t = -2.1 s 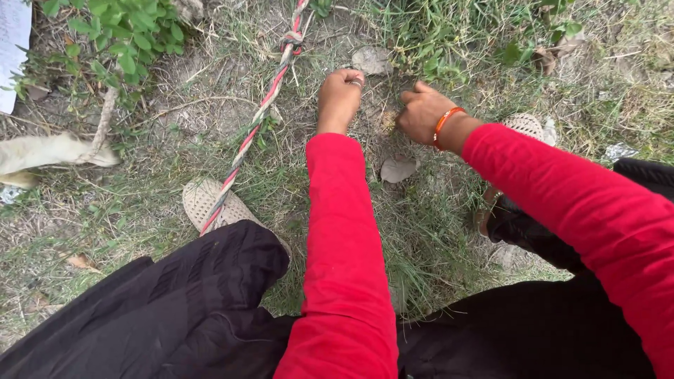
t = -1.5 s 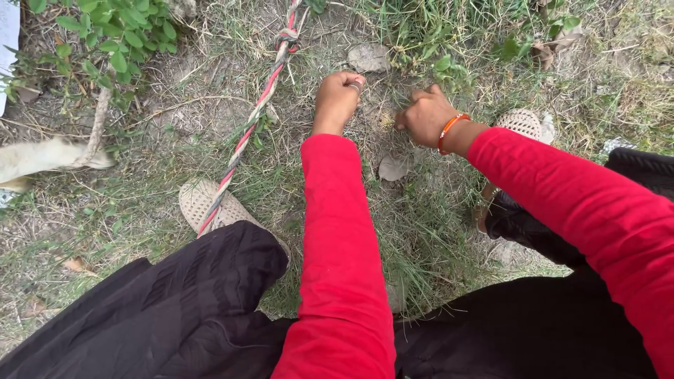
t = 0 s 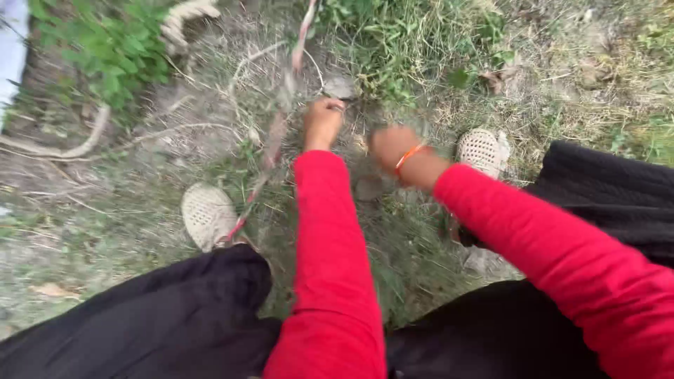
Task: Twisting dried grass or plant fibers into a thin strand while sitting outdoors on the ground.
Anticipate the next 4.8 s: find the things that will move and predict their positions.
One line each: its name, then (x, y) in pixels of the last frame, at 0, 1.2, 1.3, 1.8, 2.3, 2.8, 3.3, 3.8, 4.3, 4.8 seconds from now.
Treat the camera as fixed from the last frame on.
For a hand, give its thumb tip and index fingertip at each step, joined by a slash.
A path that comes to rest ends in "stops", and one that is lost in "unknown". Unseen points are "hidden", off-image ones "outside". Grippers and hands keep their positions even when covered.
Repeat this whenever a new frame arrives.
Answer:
left hand: (340, 108)/(342, 106) (296, 101)/(299, 89) (300, 102)/(304, 91) (297, 106)/(301, 96) (307, 101)/(311, 93) (313, 108)/(317, 110) (301, 110)/(304, 105) (297, 99)/(298, 96) (304, 90)/(307, 83) (299, 93)/(300, 85)

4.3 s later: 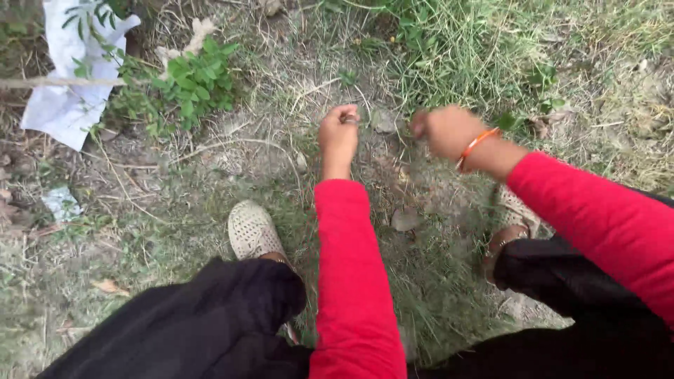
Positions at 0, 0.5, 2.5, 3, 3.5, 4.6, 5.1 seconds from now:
left hand: (350, 113)/(353, 107) (345, 116)/(346, 108) (341, 107)/(342, 99) (319, 116)/(320, 106) (345, 112)/(346, 99) (345, 106)/(345, 99) (377, 69)/(379, 67)
right hand: (428, 133)/(416, 133) (507, 14)/(504, 20) unknown

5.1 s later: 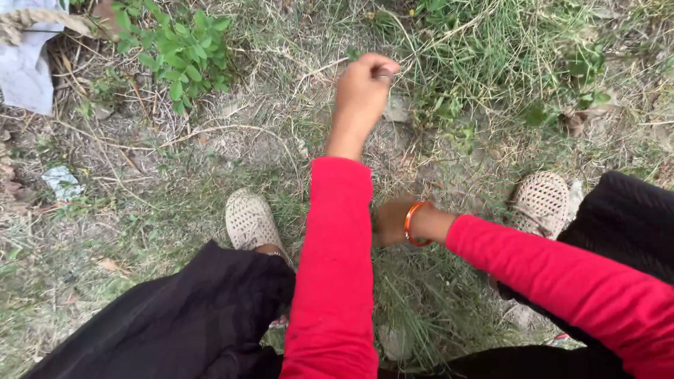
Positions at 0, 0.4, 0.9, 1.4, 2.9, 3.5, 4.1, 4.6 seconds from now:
tuft of grass and dry stalks: hidden hidden hidden hidden hidden (359, 184) (307, 136) (291, 170)
left hand: (390, 69)/(392, 66) (401, 84)/(401, 83) (395, 113)/(394, 109) (387, 137)/(387, 130) (372, 93)/(377, 80) (306, 56)/(311, 54) (257, 92)/(275, 80) (250, 96)/(261, 90)
right hand: (369, 242)/(385, 235) (370, 248)/(374, 239) (383, 243)/(381, 240) (394, 190)/(395, 184) unknown

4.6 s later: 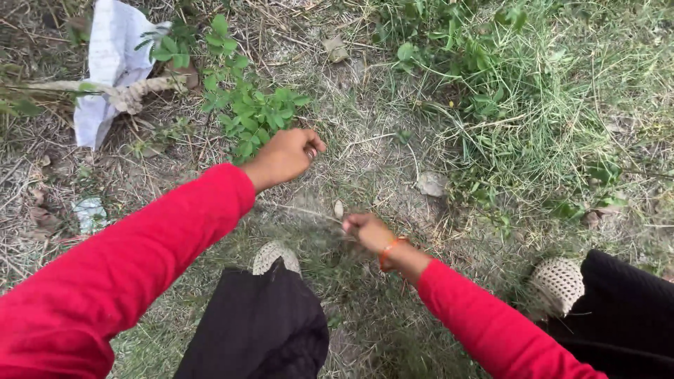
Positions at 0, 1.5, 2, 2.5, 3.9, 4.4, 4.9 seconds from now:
tuft of grass and dry stalks: (329, 221) (487, 86) hidden hidden hidden hidden hidden
left hand: (312, 151)/(321, 147) (319, 159)/(332, 152) (320, 165)/(329, 160) (305, 170)/(318, 162) (319, 175)/(328, 168) (307, 187)/(317, 182) (277, 189)/(285, 174)
right hand: (340, 227)/(342, 233) (501, 90)/(490, 105) (527, 118)/(531, 75) (342, 147)/(327, 100) (509, 114)/(504, 130) (535, 90)/(565, 54) (336, 150)/(334, 120)

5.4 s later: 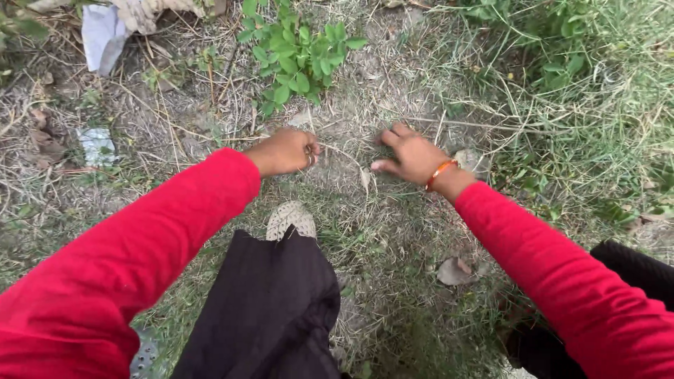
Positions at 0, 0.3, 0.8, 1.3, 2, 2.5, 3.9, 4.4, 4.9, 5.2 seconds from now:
long curved dry stem: (329, 146) (329, 146) (329, 146) (329, 146) (329, 152) (402, 93) hidden (408, 91) (518, 76) (533, 96)
left hand: (314, 160)/(316, 154) (316, 152)/(322, 150) (317, 149)/(321, 147) (334, 154)/(352, 138) (322, 146)/(325, 150) (355, 125)/(364, 114) (303, 198)/(300, 172) (309, 172)/(309, 172) (304, 175)/(307, 173) (306, 161)/(321, 159)
right hand: (374, 170)/(380, 142) (364, 155)/(383, 139) (370, 183)/(374, 182) (606, 25)/(609, 30) (333, 171)/(329, 170) (469, 89)/(468, 96) (633, 17)/(638, 12) (446, 81)/(435, 44) (469, 159)/(478, 158) (500, 156)/(503, 158)

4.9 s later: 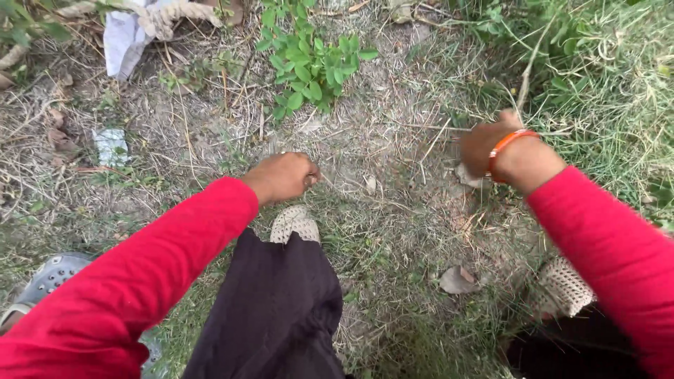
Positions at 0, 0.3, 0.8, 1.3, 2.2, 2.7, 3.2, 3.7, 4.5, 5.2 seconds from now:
long curved dry stem: (523, 95) (534, 111) stops
left hand: (312, 181)/(314, 179) (315, 168)/(329, 166) (320, 165)/(329, 161) (324, 162)/(328, 160) (303, 156)/(292, 125) (302, 146)/(294, 126) (301, 150)/(297, 135) (291, 159)/(301, 129) (287, 158)/(294, 145) (287, 169)/(287, 160)
right hand: (473, 170)/(482, 169) (503, 168)/(506, 170) (367, 166)/(364, 156) (390, 139)/(387, 148) (373, 135)/(374, 117) (381, 122)/(383, 118) (432, 127)/(427, 122) (594, 69)/(608, 51) (328, 191)/(326, 184) (337, 190)/(340, 194)

